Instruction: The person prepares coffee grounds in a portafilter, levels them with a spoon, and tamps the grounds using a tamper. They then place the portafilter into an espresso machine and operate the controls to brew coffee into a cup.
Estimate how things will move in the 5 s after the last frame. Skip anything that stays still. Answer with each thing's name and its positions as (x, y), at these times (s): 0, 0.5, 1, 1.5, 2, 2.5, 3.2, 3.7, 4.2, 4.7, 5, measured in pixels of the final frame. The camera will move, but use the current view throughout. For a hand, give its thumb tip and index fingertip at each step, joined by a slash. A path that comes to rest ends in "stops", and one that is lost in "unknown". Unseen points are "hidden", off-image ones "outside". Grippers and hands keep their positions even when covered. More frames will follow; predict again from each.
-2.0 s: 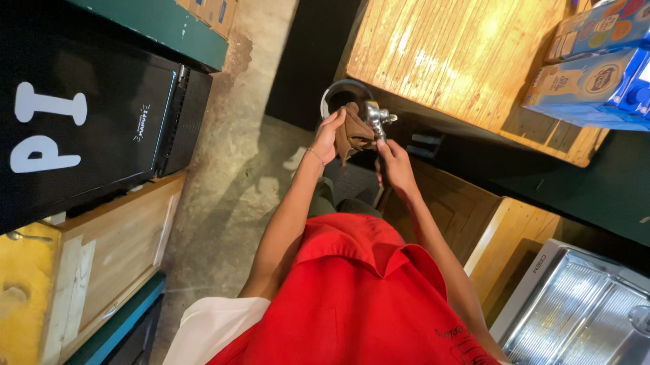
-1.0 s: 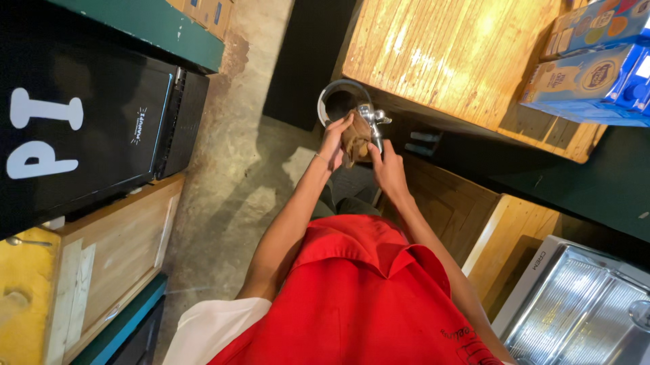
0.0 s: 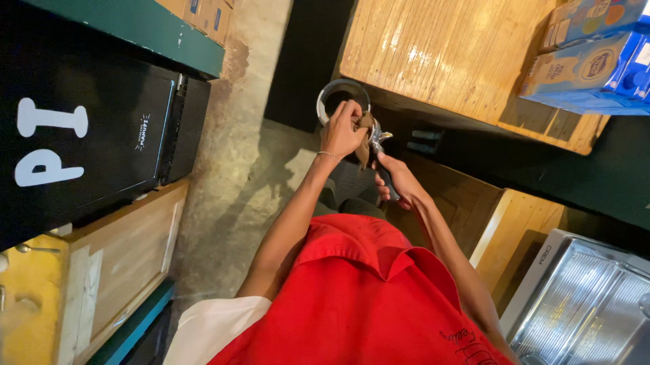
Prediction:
empty steel portafilter with black handle: (378, 151) (381, 148) (369, 125) (352, 126) (367, 143) (362, 131) (376, 148) (378, 146) (380, 141) (383, 148) (386, 141)
brown cloth: (363, 140) (360, 137) (350, 141) (337, 142) (349, 136) (345, 138) (359, 134) (359, 132) (353, 136) (342, 124) (358, 124)
left hand: (365, 129)/(359, 116) (358, 132)/(366, 122) (341, 132)/(346, 122) (333, 134)/(327, 122) (346, 132)/(345, 123) (344, 104)/(345, 117) (364, 122)/(355, 120) (360, 123)/(360, 115) (355, 131)/(354, 134) (358, 140)/(364, 124) (351, 121)/(365, 111)
right hand: (377, 151)/(372, 165) (384, 147)/(376, 161) (372, 140)/(375, 142) (351, 143)/(360, 135) (371, 143)/(362, 151) (360, 147)/(362, 146) (381, 154)/(370, 160) (382, 149)/(372, 156) (381, 146)/(376, 154) (387, 153)/(377, 161) (388, 142)/(378, 151)

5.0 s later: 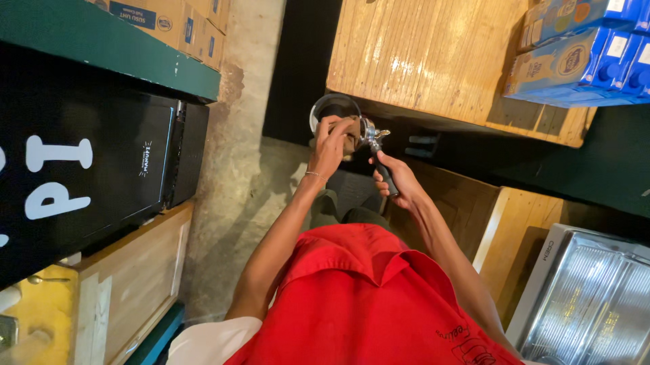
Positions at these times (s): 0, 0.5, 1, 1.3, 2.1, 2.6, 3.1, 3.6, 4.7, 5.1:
empty steel portafilter with black handle: (376, 150) (359, 135) (352, 143) (380, 154) (371, 148) (357, 151) (387, 174) (433, 223) (569, 324) (582, 328)
brown cloth: (348, 136) (346, 165) (329, 153) (343, 151) (335, 138) (340, 141) stops
left hand: (341, 133)/(353, 123) (339, 146)/(341, 134) (323, 140)/(320, 132) (337, 137)/(333, 130) (326, 128)/(322, 122) (319, 130)/(318, 120) (387, 146)/(391, 112) (470, 207)/(489, 189) (496, 311)/(492, 308) (505, 317)/(501, 319)
right hand: (377, 151)/(369, 160) (359, 150)/(365, 148) (351, 155)/(355, 153) (387, 158)/(371, 164) (367, 163)/(371, 160) (359, 168)/(363, 162) (395, 181)/(384, 186) (439, 245)/(431, 238) (564, 345)/(579, 354) (565, 354)/outside

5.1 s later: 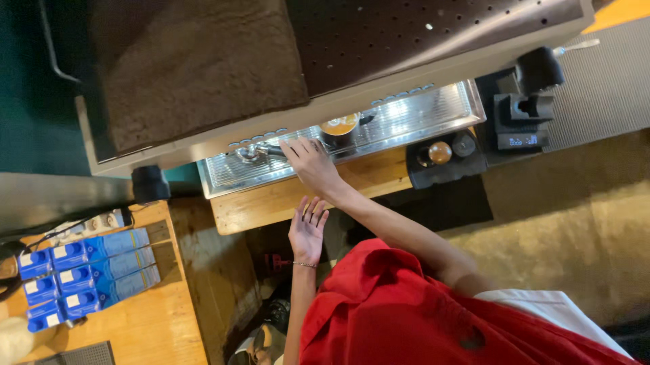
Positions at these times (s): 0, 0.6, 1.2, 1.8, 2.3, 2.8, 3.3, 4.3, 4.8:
empty steel portafilter with black handle: (264, 151) (317, 151) stops
portafilter with coffee grounds: hidden hidden outside (560, 22) (567, 97) (559, 102) stops
metal dosing ring: hidden hidden outside (565, 1) (557, 85) (547, 96) stops
long metal spoon: hidden hidden hidden (546, 32) (546, 32) (546, 32) (546, 32) (539, 19) (561, 6)
black square bowl of coffee grounds: hidden hidden (525, 30) (525, 30) (525, 30) (525, 30) (525, 30) (525, 30) (502, 42)
left hand: (296, 210)/(306, 198) (414, 194)/(420, 187) (492, 161)/(489, 156) (501, 149)/(499, 140) (490, 149)/(490, 143) (494, 148)/(492, 144) (499, 139)/(496, 135) (526, 105)/(525, 96) (485, 65)/(459, 66)
right hand: (289, 160)/(281, 145) (485, 161)/(480, 150) (561, 26)/(565, 15) (560, 49)/(552, 60) (583, 109)/(580, 109) (574, 94)/(576, 110) (593, 65)/(583, 69) (548, 12)/(541, 7) (561, 9)/(553, 6)

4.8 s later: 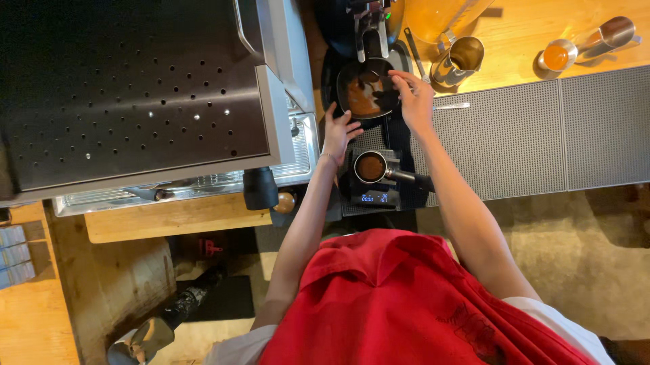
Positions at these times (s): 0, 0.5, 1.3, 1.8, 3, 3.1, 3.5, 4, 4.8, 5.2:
long metal spoon: (388, 76) (390, 91) (393, 105) (406, 130) (389, 97) (392, 98) (400, 156) (399, 161) (405, 138) (386, 100)
left hand: (347, 111)/(333, 104) (351, 115)/(343, 99) (352, 117)/(342, 100) (353, 118)/(342, 105) (352, 119)/(340, 106) (352, 119)/(341, 104) (351, 116)/(338, 105) (347, 120)/(339, 109) (343, 129)/(336, 114) (346, 123)/(339, 111)
right hand: (394, 76)/(388, 72) (407, 89)/(400, 88) (410, 102)/(401, 102) (434, 123)/(424, 127) (404, 96)/(395, 95) (413, 95)/(403, 96) (427, 144)/(416, 153) (424, 149)/(414, 154) (436, 123)/(428, 131) (402, 95)/(393, 94)

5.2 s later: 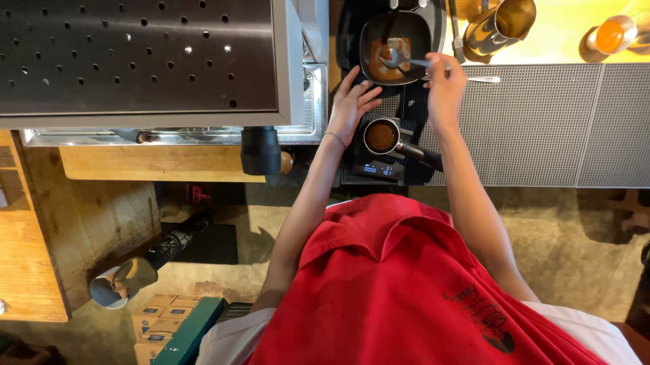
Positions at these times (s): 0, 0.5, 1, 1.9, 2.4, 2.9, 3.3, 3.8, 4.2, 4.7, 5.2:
portafilter with coffee grounds: (398, 145) (398, 145) (392, 145) (281, 206) (276, 205) (274, 207) stops
metal dosing ring: (382, 136) (382, 136) (377, 135) (277, 191) (260, 201) (287, 197) (321, 181) stops
round black coffee distributor: hidden hidden (313, 157) (313, 157) (313, 157) (313, 157) (313, 157) (301, 171) (265, 202) (271, 198) (266, 202)
left hand: (364, 83)/(356, 67) (364, 88)/(355, 70) (334, 185)/(334, 169) (296, 217)/(304, 213) (282, 211)/(287, 226) stops
right hand: (436, 58)/(424, 56) (445, 121)/(449, 110) (405, 160)/(413, 145) (284, 219)/(291, 213) (262, 212)/(275, 185) (282, 211)/(290, 181) (322, 194)/(325, 167) (305, 185)/(291, 161) (275, 215)/(254, 194) (263, 185)/(294, 189) (270, 216)/(255, 191)

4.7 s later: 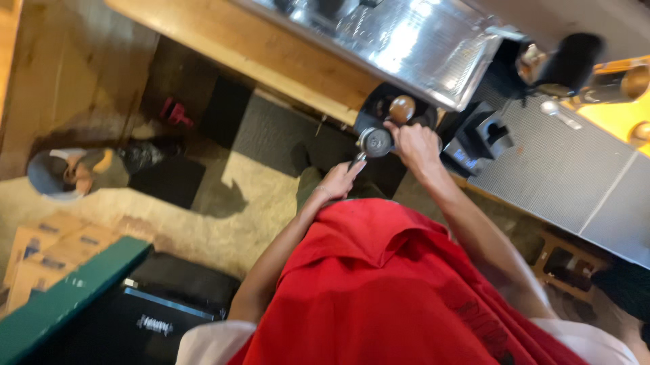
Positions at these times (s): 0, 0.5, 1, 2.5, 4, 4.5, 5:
round black coffee distributor: (376, 142) (377, 142) (424, 120) stops
tamper with round wooden handle: (401, 108) (401, 108) (401, 108) (373, 142) (371, 133) (379, 142) (392, 110)
right hand: (385, 124)/(403, 142) (371, 159)/(375, 126) (412, 136)/(424, 107) (374, 158)/(372, 133) (365, 134)/(370, 141) (373, 152)/(381, 138) (393, 122)/(395, 96)

